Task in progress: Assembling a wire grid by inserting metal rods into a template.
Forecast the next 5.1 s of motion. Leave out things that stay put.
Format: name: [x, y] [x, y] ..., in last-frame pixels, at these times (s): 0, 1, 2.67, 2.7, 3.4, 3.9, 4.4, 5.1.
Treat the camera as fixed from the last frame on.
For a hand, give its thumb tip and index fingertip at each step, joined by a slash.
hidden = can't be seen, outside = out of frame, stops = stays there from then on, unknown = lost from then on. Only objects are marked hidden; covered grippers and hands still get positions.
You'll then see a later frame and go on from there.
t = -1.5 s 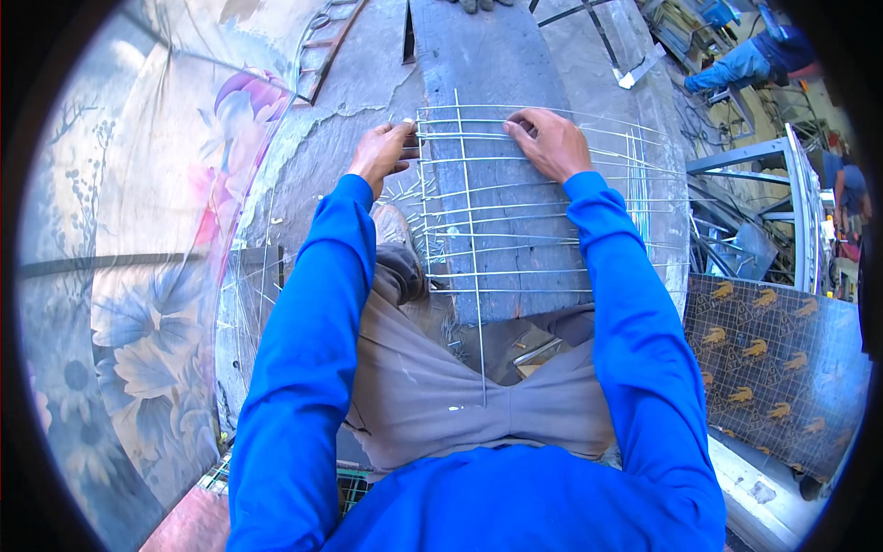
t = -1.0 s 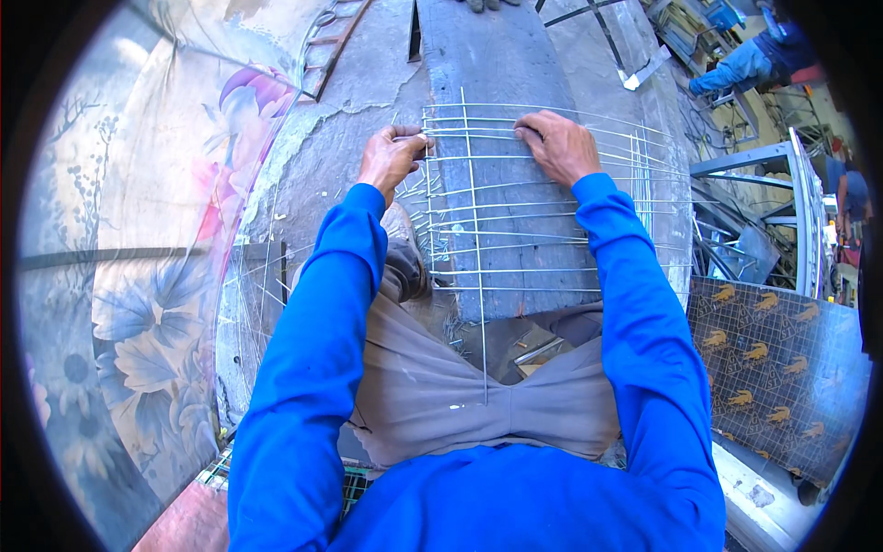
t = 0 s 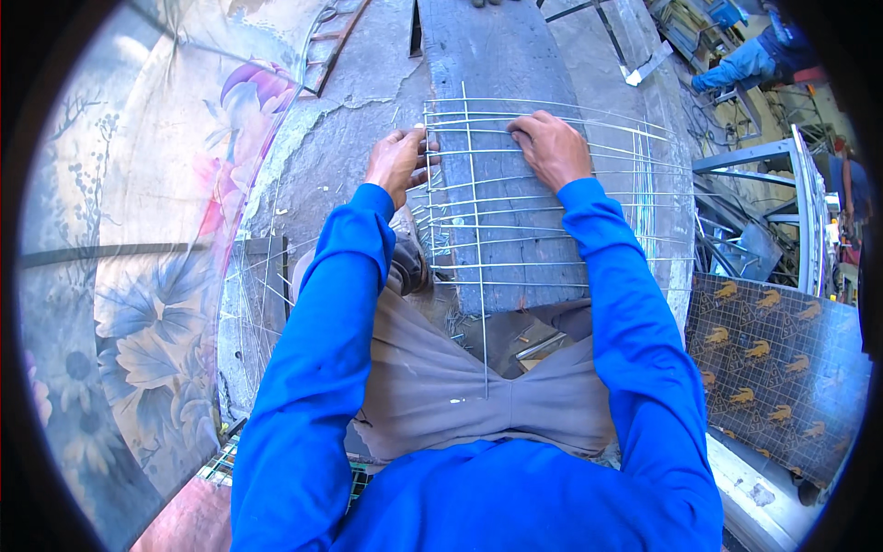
left hand: [423, 130]/[428, 136] [427, 147]/[420, 133] [420, 133]/[417, 119] [420, 133]/[418, 119] [416, 132]/[409, 120] [420, 197]/[420, 197] [425, 200]/[423, 199] [425, 178]/[429, 174]
right hand: [516, 134]/[514, 130] [522, 136]/[513, 133] [503, 119]/[499, 115] [502, 119]/[499, 115] [517, 174]/[518, 166] [479, 314]/[491, 287] [478, 314]/[485, 284] [522, 168]/[525, 157]

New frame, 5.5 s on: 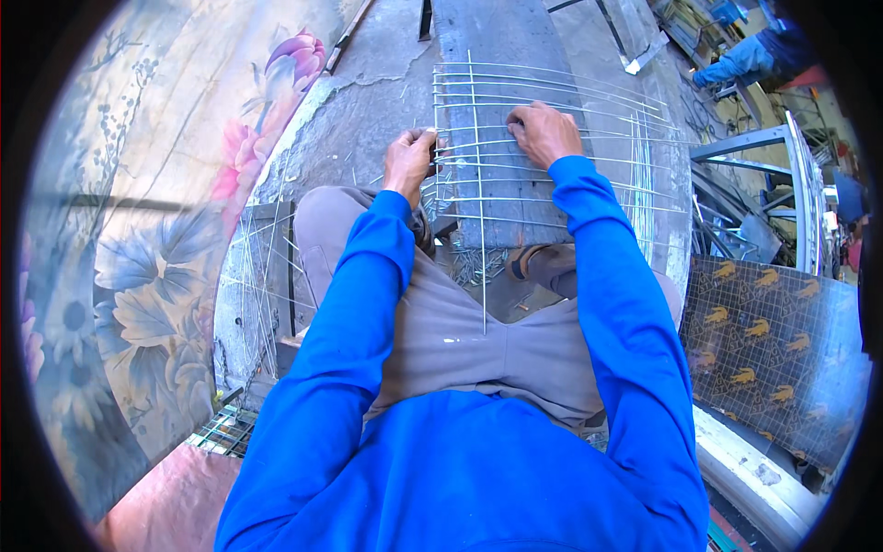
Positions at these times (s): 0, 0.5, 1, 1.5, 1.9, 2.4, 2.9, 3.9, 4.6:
left hand: [434, 131]/[435, 135] [431, 123]/[440, 135] [430, 125]/[432, 124] [428, 131]/[432, 125] [428, 131]/[433, 123] [433, 110]/[435, 97] stops
right hand: [512, 125]/[514, 121] [512, 123]/[513, 122] [511, 122]/[513, 120] [510, 123]/[515, 121] [511, 121]/[517, 120] [519, 108]/[522, 107] [514, 103]/[519, 101] [509, 143]/[509, 138] [512, 138]/[508, 132]

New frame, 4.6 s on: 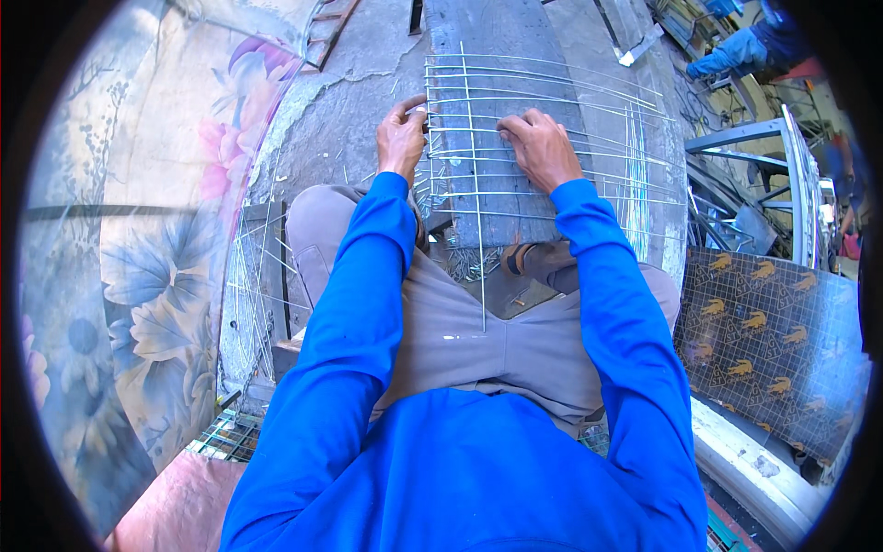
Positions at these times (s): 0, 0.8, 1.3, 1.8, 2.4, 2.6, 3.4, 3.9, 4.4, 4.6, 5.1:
left hand: [424, 110]/[426, 99] [423, 109]/[426, 96] [429, 154]/[422, 151] [436, 161]/[428, 154] [432, 165]/[426, 156] [430, 165]/[426, 152] [426, 168]/[425, 156] [426, 171]/[427, 154] [423, 168]/[422, 153] [418, 173]/[418, 162] [425, 174]/[425, 168]
right hand: [506, 135]/[502, 128] [506, 133]/[507, 123] [507, 151]/[510, 144] [504, 148]/[508, 143] [503, 147]/[509, 144] [504, 146]/[510, 144] [524, 203]/[527, 198] [507, 234]/[509, 229] [493, 247]/[492, 245] [521, 209]/[523, 203] [518, 175]/[520, 172]

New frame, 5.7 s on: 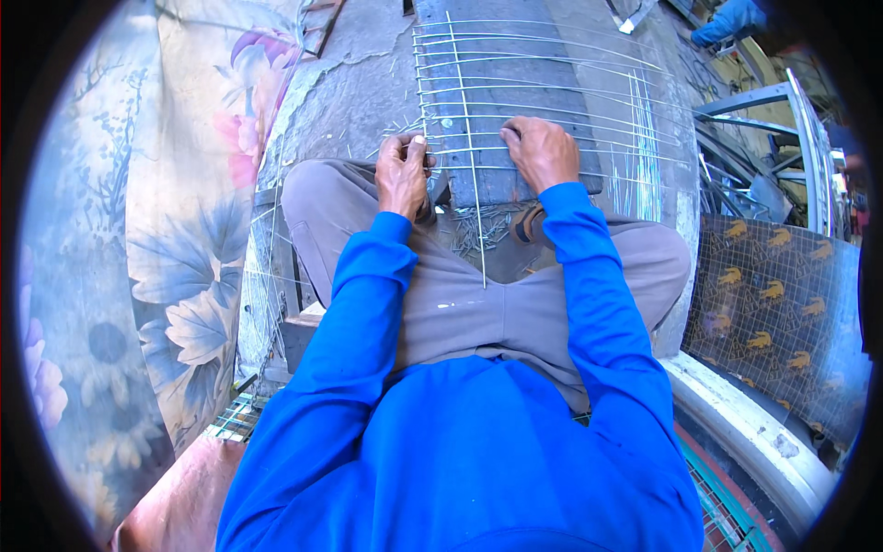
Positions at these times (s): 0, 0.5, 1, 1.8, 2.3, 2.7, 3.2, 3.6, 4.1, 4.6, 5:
right hand: [504, 131]/[509, 130] [504, 133]/[509, 131] [506, 129]/[511, 129] [514, 150]/[521, 147] [478, 238]/[481, 233] [476, 238]/[479, 234] [472, 238]/[478, 234] [474, 239]/[478, 235] [471, 240]/[476, 236] [473, 241]/[477, 237] [527, 153]/[532, 151]

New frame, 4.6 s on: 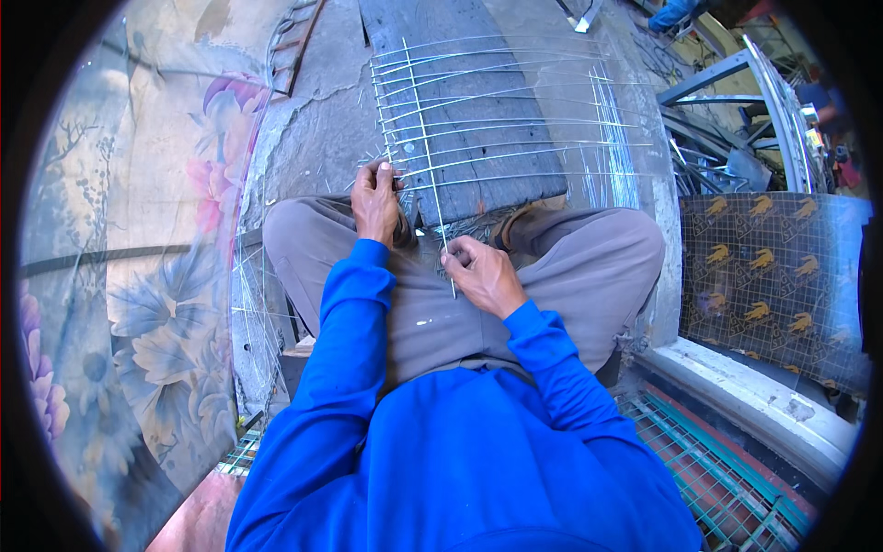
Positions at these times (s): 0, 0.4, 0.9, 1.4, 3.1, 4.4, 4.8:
wire grid: [488, 106] [490, 108] [451, 102] [445, 99] [424, 100] [462, 133] [471, 125]
left hand: [385, 163]/[390, 161] [384, 165]/[391, 166] [375, 161]/[374, 161] [348, 166]/[354, 166] [329, 168]/[338, 173] [364, 174]/[377, 179] [366, 170]/[383, 177]
right hand: [445, 257]/[450, 253] [484, 164]/[490, 162] [650, 152]/[643, 152] [602, 286]/[602, 291] [581, 278]/[583, 277] [584, 298]/[588, 297] [597, 285]/[602, 284]

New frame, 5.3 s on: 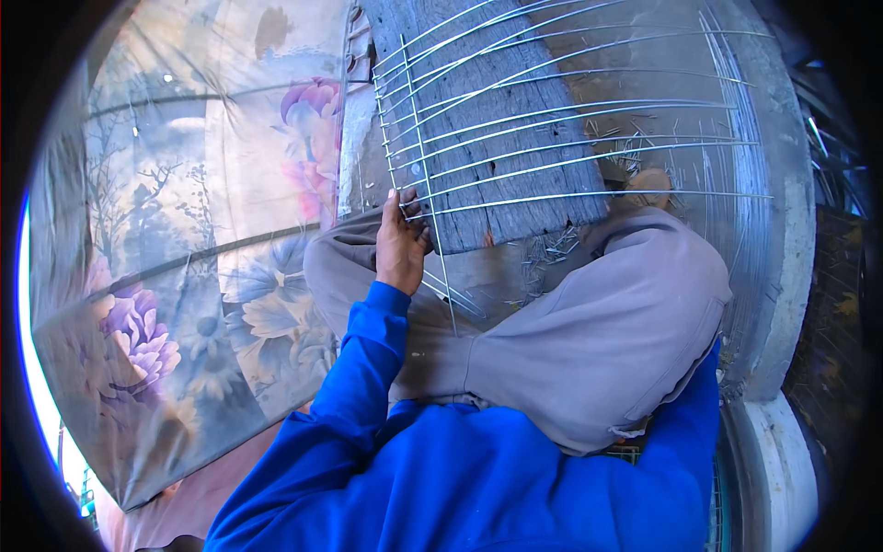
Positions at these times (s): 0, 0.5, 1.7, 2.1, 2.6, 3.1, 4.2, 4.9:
wire grid: [521, 110] [550, 99] [517, 110] [509, 105] stops
long thin metal rod: hidden [758, 292] [758, 309] [836, 259] hidden hidden [764, 311] [749, 298]
left hand: [389, 195]/[415, 194] [412, 181]/[436, 174] [584, 188]/[581, 149] [610, 196]/[610, 149] [609, 199]/[609, 153] [607, 201]/[602, 152] stops
right hand: [696, 287]/[701, 290] [745, 360]/[746, 354] unknown

